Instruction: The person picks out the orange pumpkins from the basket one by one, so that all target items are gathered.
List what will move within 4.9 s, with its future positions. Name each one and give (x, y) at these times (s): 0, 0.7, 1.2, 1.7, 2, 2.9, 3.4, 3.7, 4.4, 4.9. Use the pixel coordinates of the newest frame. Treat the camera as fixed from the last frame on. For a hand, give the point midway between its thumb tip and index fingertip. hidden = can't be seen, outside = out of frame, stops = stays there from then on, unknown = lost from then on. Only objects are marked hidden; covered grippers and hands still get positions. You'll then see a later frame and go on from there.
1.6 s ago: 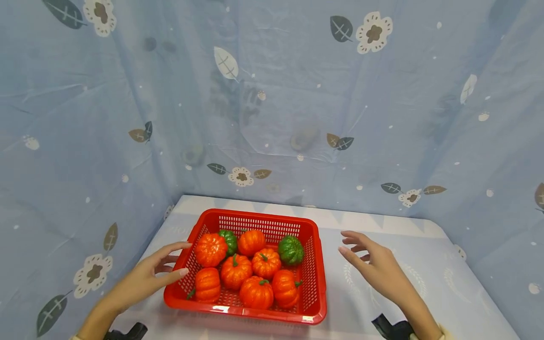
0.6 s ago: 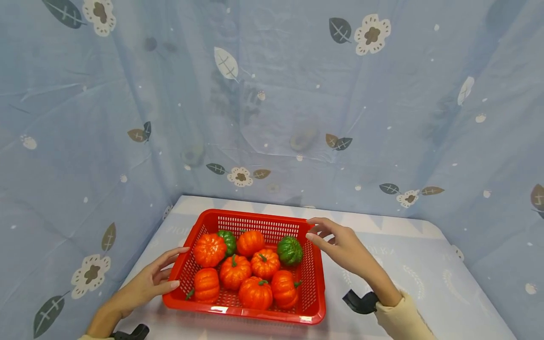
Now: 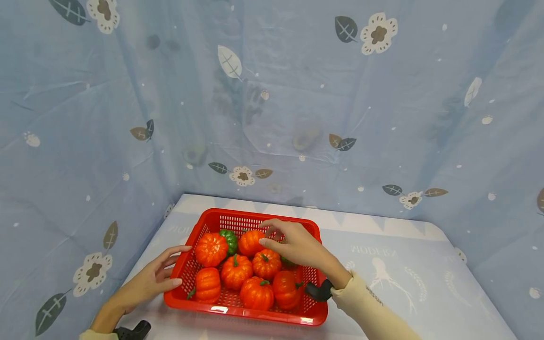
orange toy pumpkin: (212, 249) (212, 249) (206, 250) (220, 250) (225, 254) (241, 236) (269, 222) (286, 221) (319, 220) (338, 222)
right hand: (256, 236) (209, 242) (197, 248) (211, 250) (217, 255) (234, 236) (263, 221) (280, 221) (316, 219) (334, 221)

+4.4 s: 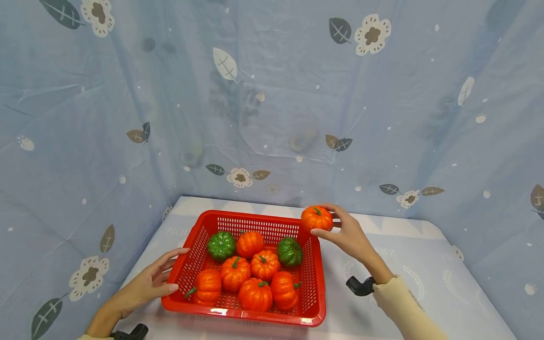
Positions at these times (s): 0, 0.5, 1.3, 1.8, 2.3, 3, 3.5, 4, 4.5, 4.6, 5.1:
orange toy pumpkin: (316, 220) (335, 222) (341, 227) (341, 230) stops
right hand: (313, 219) (332, 221) (337, 227) (338, 229) (339, 231) (342, 213) (313, 211) (279, 218) (253, 231) (251, 231) (245, 236)

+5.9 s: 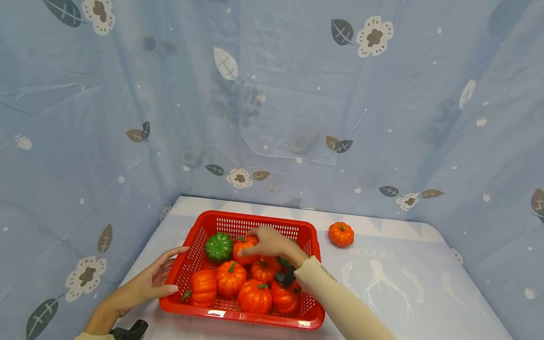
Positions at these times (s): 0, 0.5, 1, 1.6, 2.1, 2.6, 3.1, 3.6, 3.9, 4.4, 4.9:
orange toy pumpkin: (246, 249) (248, 245) (260, 233) (277, 227) (293, 225) (313, 224) (341, 226) (363, 231) (370, 234) (373, 237) (372, 238)
right hand: (239, 247) (241, 243) (252, 231) (270, 225) (286, 223) (307, 223) (337, 224) (361, 228) (368, 229) (372, 232) (372, 234)

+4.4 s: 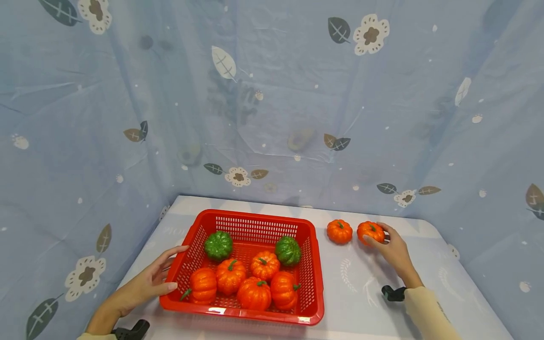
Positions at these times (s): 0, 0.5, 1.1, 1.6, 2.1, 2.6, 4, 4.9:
right hand: (370, 230) (370, 231) (371, 228) (369, 213) (329, 210) (285, 214) (225, 274) (221, 276)

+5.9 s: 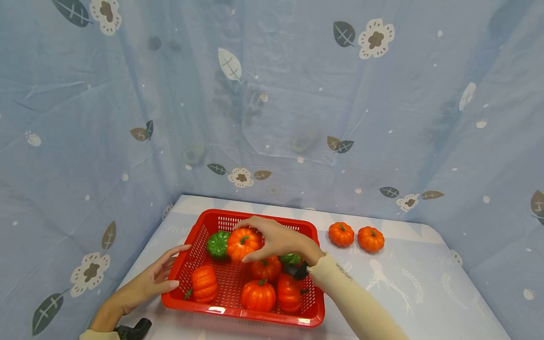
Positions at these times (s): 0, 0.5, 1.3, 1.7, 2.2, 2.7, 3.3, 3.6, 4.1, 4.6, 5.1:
orange toy pumpkin: (245, 245) (259, 236) (295, 229) (314, 227) (348, 229) (378, 232) (400, 234) (404, 238) (401, 245) stops
right hand: (236, 246) (251, 238) (288, 228) (309, 226) (345, 228) (376, 228) (399, 230) (405, 234) (404, 239) (407, 230) (382, 210)

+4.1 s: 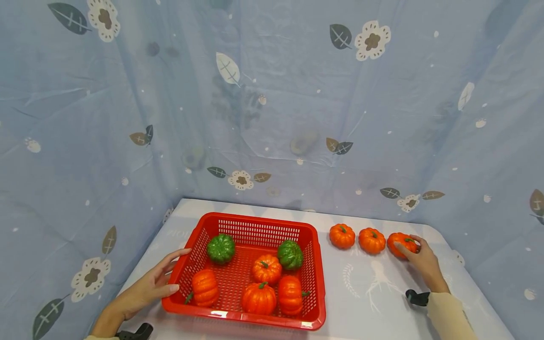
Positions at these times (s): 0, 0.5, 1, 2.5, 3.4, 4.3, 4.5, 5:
orange toy pumpkin: (267, 269) (267, 269) (267, 269) (267, 269) (265, 269) (262, 270) (261, 265) (262, 250)
right hand: (406, 240) (409, 231) (382, 210) (256, 242) (260, 271) (258, 271) (256, 268) (255, 250)

